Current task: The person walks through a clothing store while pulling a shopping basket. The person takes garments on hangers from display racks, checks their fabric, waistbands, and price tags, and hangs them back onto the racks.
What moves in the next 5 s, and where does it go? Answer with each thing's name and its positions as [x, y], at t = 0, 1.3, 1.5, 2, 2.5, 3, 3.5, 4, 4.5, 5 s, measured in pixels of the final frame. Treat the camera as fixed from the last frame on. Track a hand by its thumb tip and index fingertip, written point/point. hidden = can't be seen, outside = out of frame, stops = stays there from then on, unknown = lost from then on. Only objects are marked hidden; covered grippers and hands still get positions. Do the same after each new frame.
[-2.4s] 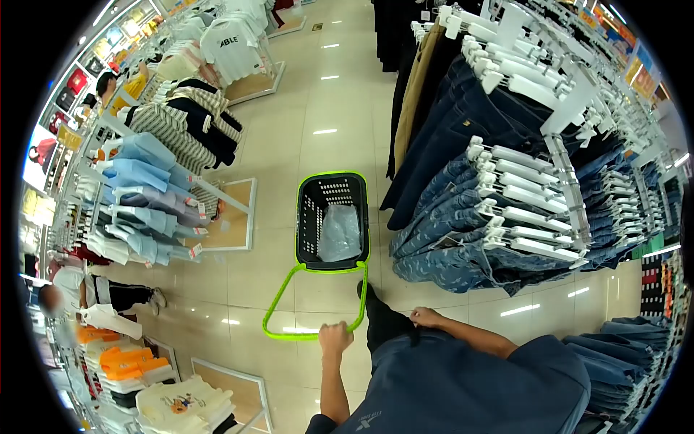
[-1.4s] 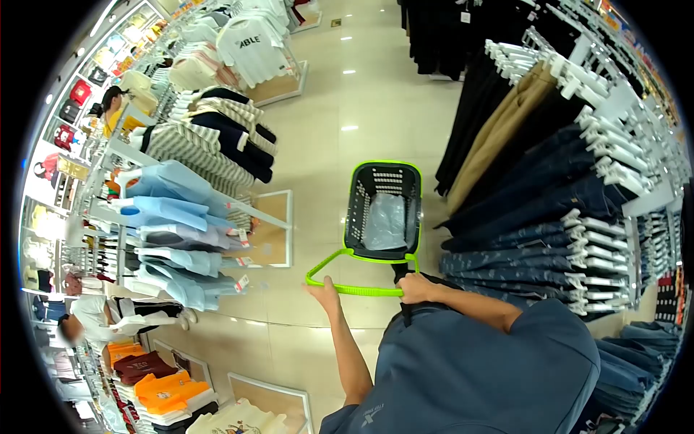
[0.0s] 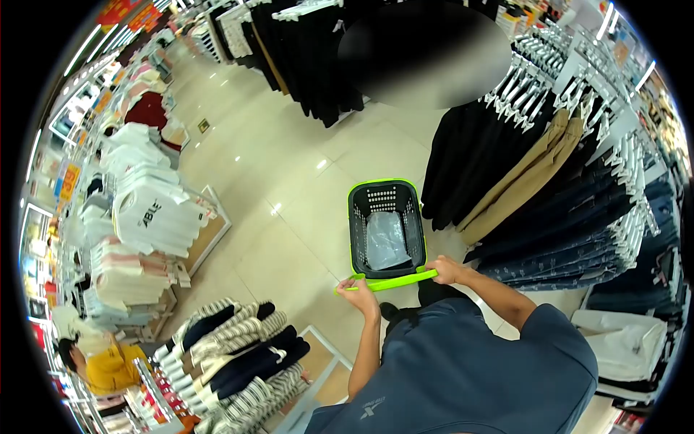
black shopping basket with green handle: [386, 230] [381, 168] [382, 155] [397, 135] [412, 126] [437, 110] [443, 104] [453, 91] stops
left hand: [361, 280]/[348, 281] [329, 141]/[323, 135] [322, 126]/[318, 121] [314, 129]/[312, 127] [329, 122]/[325, 123] [368, 121]/[364, 124] [381, 114]/[379, 118] [387, 87]/[387, 88] [385, 93]/[385, 96] [398, 96]/[397, 98]
right hand: [432, 277]/[426, 273] [380, 173]/[378, 170] [360, 169]/[359, 164] [348, 159]/[350, 157] [363, 148]/[364, 146] [400, 145]/[400, 146] [408, 137]/[408, 138] [402, 93]/[404, 97] [409, 111]/[408, 113] [407, 143]/[407, 143]

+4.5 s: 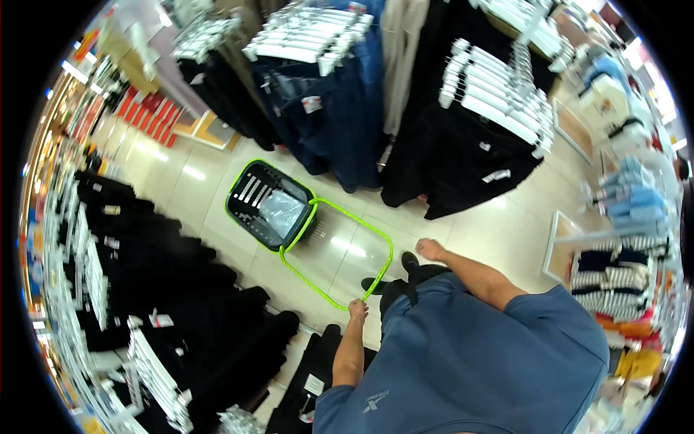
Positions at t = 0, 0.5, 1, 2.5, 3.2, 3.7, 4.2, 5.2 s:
black trousers on white clip hanger: [468, 161] [468, 161] [468, 161] [471, 214] [496, 235] [477, 220] [475, 209] [470, 202]
left hand: [359, 299]/[361, 298] [378, 276]/[380, 276] [406, 206]/[408, 206] [406, 166]/[391, 155] [480, 240]/[478, 238] [460, 217]/[456, 205] [476, 217]/[477, 217] [457, 217]/[457, 227]
right hand: [419, 251]/[417, 251] [463, 238]/[458, 239] [509, 194]/[508, 191] [542, 219]/[540, 216] [550, 242]/[548, 235] [544, 220]/[541, 216] [540, 209]/[535, 207] [534, 198]/[532, 196]

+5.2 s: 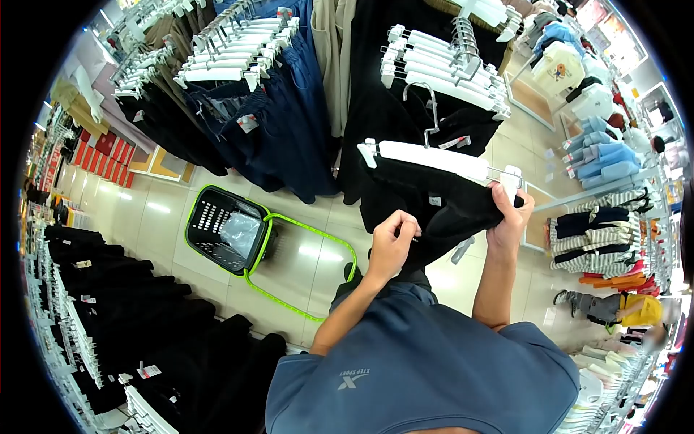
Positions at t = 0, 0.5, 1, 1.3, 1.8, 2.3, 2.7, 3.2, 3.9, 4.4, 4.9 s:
black trousers on white clip hanger: [425, 201] [436, 198] [440, 195] [433, 195] [432, 194] [437, 196] [431, 213] [430, 219] [440, 215] [440, 224] [437, 210]
left hand: [412, 220]/[415, 231] [450, 264]/[447, 241] [437, 251]/[434, 256] [431, 250]/[430, 257] [424, 250]/[422, 256] [383, 210]/[388, 212] [395, 188]/[370, 188] [399, 201]/[373, 183] [385, 196]/[364, 193] [453, 205]/[417, 210] [455, 248]/[425, 246]
right hand: [497, 186]/[494, 183] [496, 185]/[495, 181] [491, 176]/[490, 171] [487, 171]/[486, 167] [483, 172]/[482, 166] [486, 179]/[485, 175] [480, 199]/[481, 197] [485, 214]/[484, 205] [528, 199]/[526, 189] [505, 224]/[488, 219] [490, 214]/[465, 203]

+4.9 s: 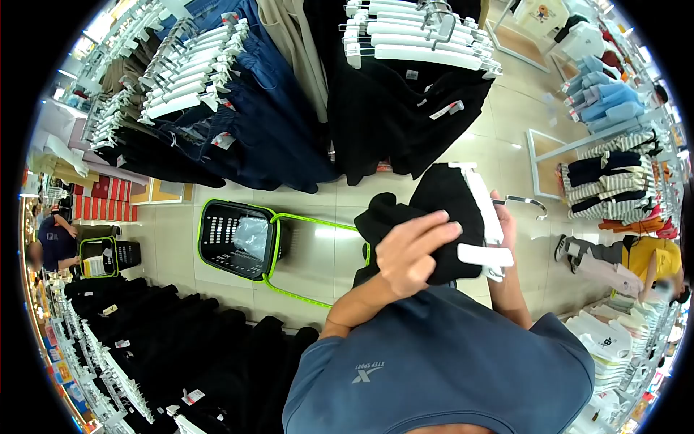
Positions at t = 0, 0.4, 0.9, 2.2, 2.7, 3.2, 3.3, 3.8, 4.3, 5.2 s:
black trousers on white clip hanger: [434, 206] [442, 201] [456, 188] [523, 194] [506, 214] [485, 223] [481, 221] [471, 223] [484, 241] [485, 227]
left hand: [458, 251]/[422, 259] [473, 263]/[460, 273] [463, 273]/[464, 258] [373, 187]/[402, 178] [298, 188]/[320, 163] [281, 226]/[286, 210] [275, 232]/[276, 217] [289, 221]/[294, 207] [329, 247]/[335, 238] [344, 256]/[341, 247]
right hand: [496, 195]/[466, 187] [528, 196]/[486, 168] [555, 213]/[521, 155] [657, 204]/[637, 156] [654, 238]/[641, 205] [639, 222]/[619, 199] [638, 216]/[618, 194] [625, 209]/[611, 196] [602, 218]/[589, 210] [585, 215]/[575, 209]

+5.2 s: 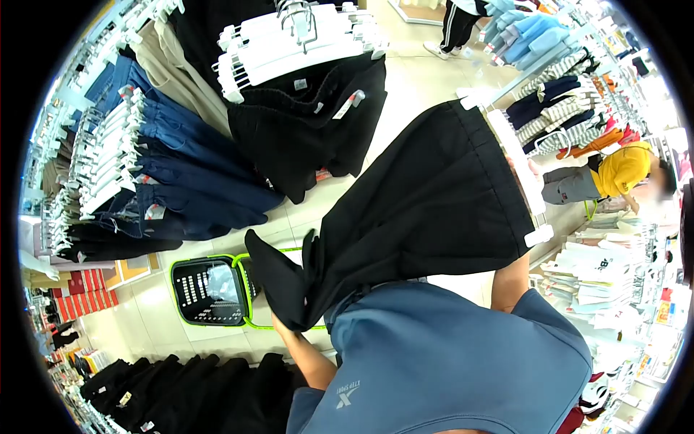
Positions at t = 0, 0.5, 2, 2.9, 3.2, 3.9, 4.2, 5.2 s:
black trousers on white clip hanger: [418, 212] [397, 209] [339, 250] [326, 233] [310, 230] [352, 229] [381, 182] [393, 202]
left hand: [294, 284]/[289, 277] [294, 301]/[284, 291] [362, 282]/[340, 245] [299, 272]/[287, 268] [265, 288]/[252, 281] [272, 273]/[262, 251] [315, 239]/[319, 234] [297, 213]/[291, 206]
right hand: [527, 161]/[513, 158] [499, 162]/[475, 169] [332, 201]/[326, 207] [339, 204]/[331, 179] [364, 149]/[367, 122] [412, 153]/[418, 153] [506, 111]/[499, 114] [492, 148]/[492, 152]

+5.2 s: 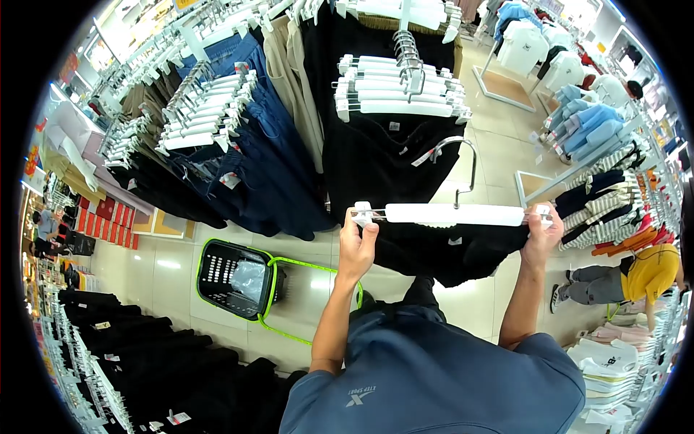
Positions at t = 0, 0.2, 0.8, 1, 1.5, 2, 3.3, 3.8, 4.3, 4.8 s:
black shopping basket with green handle: [235, 280] [235, 280] [235, 280] [235, 280] [235, 280] [232, 277] [226, 289] [217, 284] [204, 279] [177, 261]
black trousers on white clip hanger: [442, 247] [429, 230] [392, 173] [391, 174] [398, 173] stops
left hand: [376, 219]/[371, 214] [370, 192]/[364, 188] [346, 121]/[340, 119] [345, 121]/[338, 117] [336, 161]/[328, 156] [338, 334]/[342, 336] [355, 325]/[351, 328] [341, 318]/[341, 323] [323, 313]/[319, 319] [275, 287]/[274, 294]
right hand: [531, 209]/[531, 213] [511, 183]/[510, 189] [468, 123]/[465, 131] [456, 123]/[456, 130] [465, 162]/[463, 159] [456, 313]/[456, 317] [410, 265]/[412, 265] [375, 272]/[375, 273] [376, 273]/[378, 275] [311, 257]/[315, 259]

